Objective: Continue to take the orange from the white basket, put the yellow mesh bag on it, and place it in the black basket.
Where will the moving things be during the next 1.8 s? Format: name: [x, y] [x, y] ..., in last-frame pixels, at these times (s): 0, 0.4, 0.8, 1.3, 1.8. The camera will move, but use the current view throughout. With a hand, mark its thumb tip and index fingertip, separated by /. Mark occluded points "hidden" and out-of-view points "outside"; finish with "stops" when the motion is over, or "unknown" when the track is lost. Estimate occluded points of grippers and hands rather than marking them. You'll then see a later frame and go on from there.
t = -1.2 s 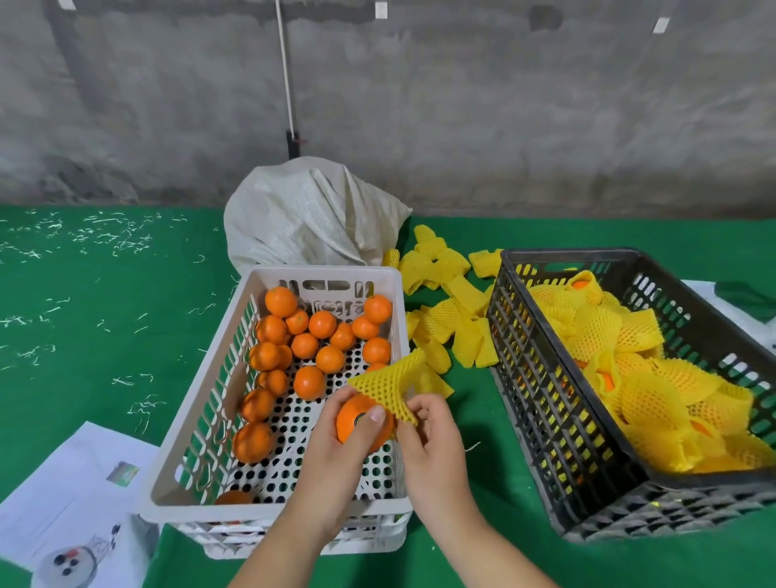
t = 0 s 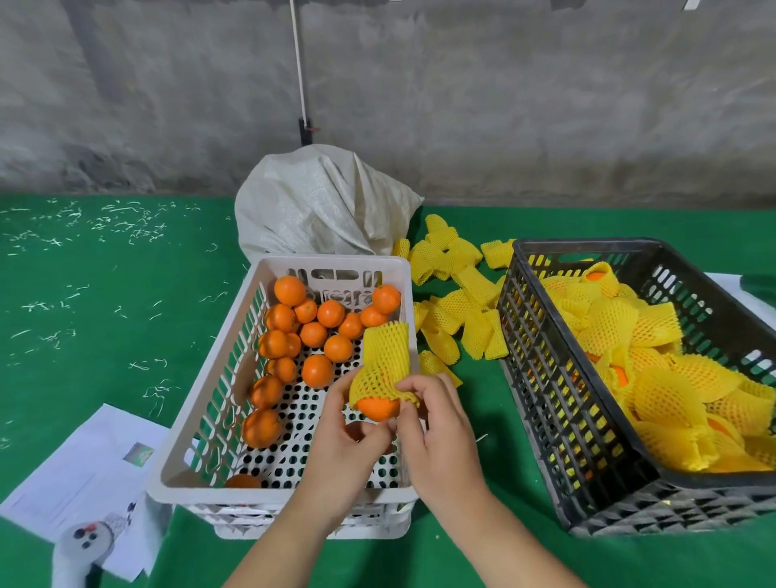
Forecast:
yellow foam mesh sleeve: [384, 364] [378, 370] [377, 379] [377, 396] [367, 395]
left hand: [394, 417]/[375, 373] [381, 403]/[367, 382] [382, 417]/[363, 375] [397, 425]/[369, 373] [376, 422]/[369, 378]
right hand: [404, 400]/[397, 385] [400, 417]/[400, 392] [412, 414]/[403, 401] [411, 429]/[405, 401] [399, 443]/[399, 424]

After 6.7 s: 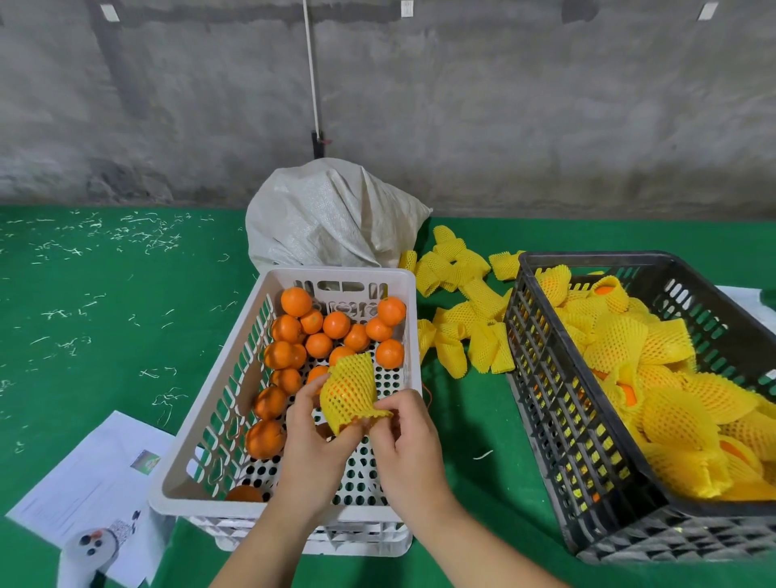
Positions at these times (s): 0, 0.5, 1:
orange: [349, 399] [353, 394] [417, 393]
yellow foam mesh sleeve: [350, 392] [353, 388] [415, 391]
right hand: [378, 421]/[374, 409] [332, 422]/[370, 369] [406, 393]/[427, 358]

